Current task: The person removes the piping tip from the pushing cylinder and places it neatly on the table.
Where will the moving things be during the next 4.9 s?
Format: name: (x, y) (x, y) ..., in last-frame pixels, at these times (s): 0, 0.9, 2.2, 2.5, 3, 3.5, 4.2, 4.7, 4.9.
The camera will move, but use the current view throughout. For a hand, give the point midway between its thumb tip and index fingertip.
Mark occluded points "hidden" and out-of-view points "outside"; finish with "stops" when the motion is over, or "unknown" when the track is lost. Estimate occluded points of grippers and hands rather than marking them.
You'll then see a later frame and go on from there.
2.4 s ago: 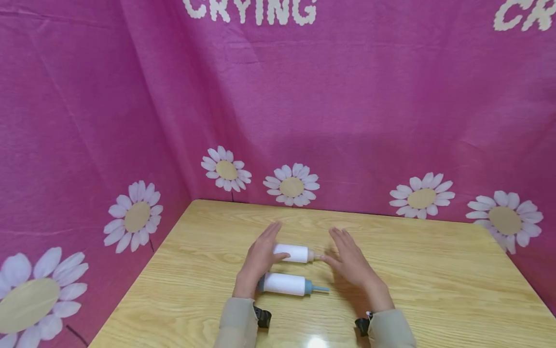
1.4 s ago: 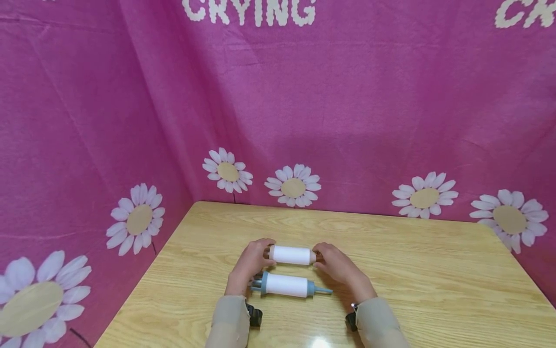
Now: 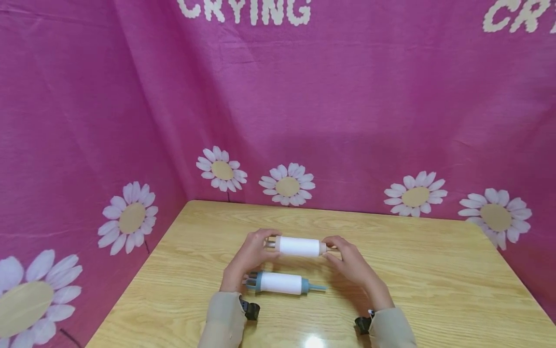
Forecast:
white piping cylinder with pink plunger cap: (298, 246) (323, 250) stops
pink screw-on collar ring: (323, 248) (349, 254) stops
long pink piping tip: (333, 249) (360, 255) hidden hidden hidden (363, 256) stops
left hand: (286, 241) (309, 244) stops
right hand: (323, 246) (349, 251) (358, 245) (356, 251) (352, 252) (349, 252) (350, 245) (352, 252) (350, 252)

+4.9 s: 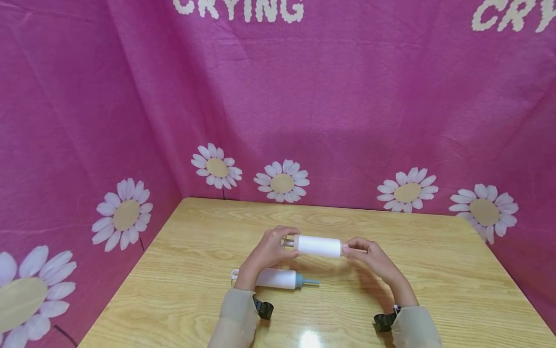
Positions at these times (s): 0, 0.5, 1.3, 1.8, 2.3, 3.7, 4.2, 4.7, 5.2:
white piping cylinder with pink plunger cap: (318, 246) (317, 245) (316, 245) (316, 246) (316, 246) (314, 247) (314, 247) (311, 248) (310, 257)

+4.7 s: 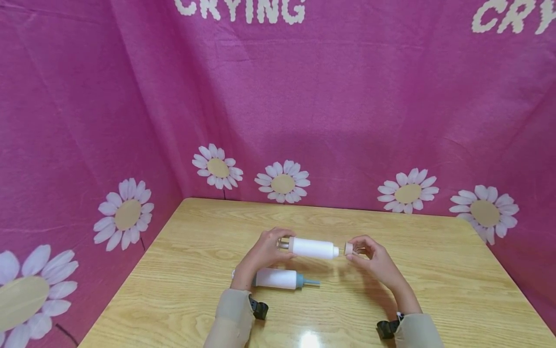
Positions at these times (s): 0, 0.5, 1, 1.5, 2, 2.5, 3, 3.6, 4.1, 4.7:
white piping cylinder with pink plunger cap: (312, 248) (311, 257) stops
pink screw-on collar ring: (349, 248) (349, 251) (349, 251) (348, 252) (348, 252) (347, 252) (343, 252) (333, 254) (326, 255) (324, 254)
long pink piping tip: (360, 250) (359, 253) (360, 253) (358, 254) (358, 254) (358, 254) (354, 254) (343, 256) (337, 257) (334, 255)
left hand: (299, 242) (299, 248) (299, 251) (297, 254) (297, 253) (298, 244) (306, 240) (320, 249) stops
right hand: (348, 246) (349, 248) (349, 248) (348, 249) (348, 249) (348, 249) (344, 249) (333, 251) (327, 254) (335, 249)

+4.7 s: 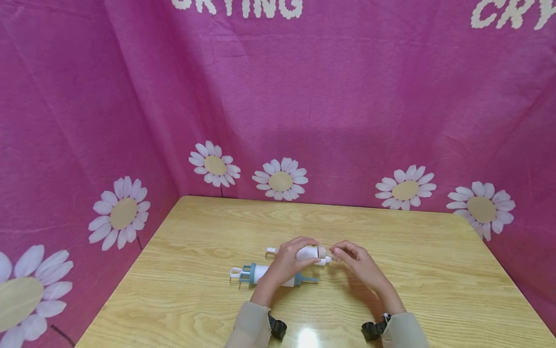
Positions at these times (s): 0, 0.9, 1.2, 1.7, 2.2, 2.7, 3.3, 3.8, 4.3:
pink screw-on collar ring: (322, 251) (324, 257) (324, 258) (323, 257) (329, 256) (338, 255) (356, 256) (369, 257) (381, 259)
long pink piping tip: (332, 252) (330, 257) (328, 257) (319, 257) (320, 255) (323, 253) (329, 251) (335, 253) (341, 254)
left hand: (321, 248) (323, 254) (322, 255) (322, 254) (320, 251) (320, 248) (326, 248) (332, 248) (340, 250)
right hand: (333, 247) (333, 256) (332, 257) (326, 251) (330, 251) (340, 249) (356, 250) (369, 251) (381, 252)

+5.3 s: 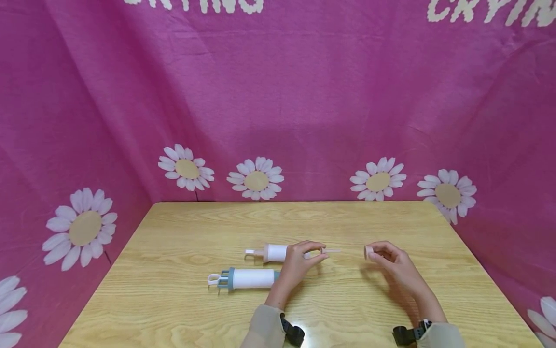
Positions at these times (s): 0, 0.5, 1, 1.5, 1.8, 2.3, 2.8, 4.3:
long pink piping tip: (330, 251) (331, 252) (332, 253) (332, 253) (334, 254) (337, 258) (337, 260) (336, 262)
left hand: (328, 247) (330, 248) (330, 248) (331, 250) (333, 252) (338, 256) (339, 260) (336, 251)
right hand: (367, 248) (364, 250) (364, 254) (365, 259) (366, 260) (366, 259) (366, 259) (366, 244)

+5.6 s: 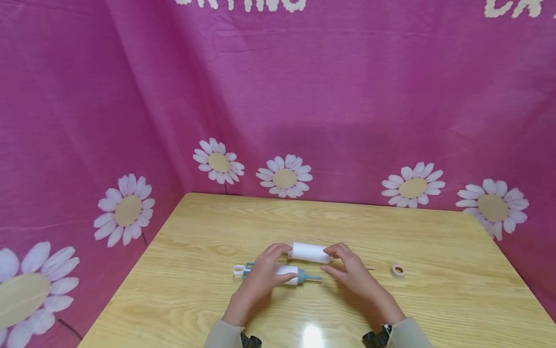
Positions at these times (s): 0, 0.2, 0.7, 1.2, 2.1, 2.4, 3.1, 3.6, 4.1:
white and blue piping syringe: (280, 274) (280, 274) (278, 274) (278, 274) (290, 269) (301, 271) (324, 275) stops
left hand: (298, 257) (286, 259) (265, 265) (265, 267) (272, 262) (282, 264) (303, 268) stops
right hand: (324, 257) (313, 261) (303, 271) (305, 272) (317, 267) (328, 269) (352, 274) (351, 271) (354, 275)

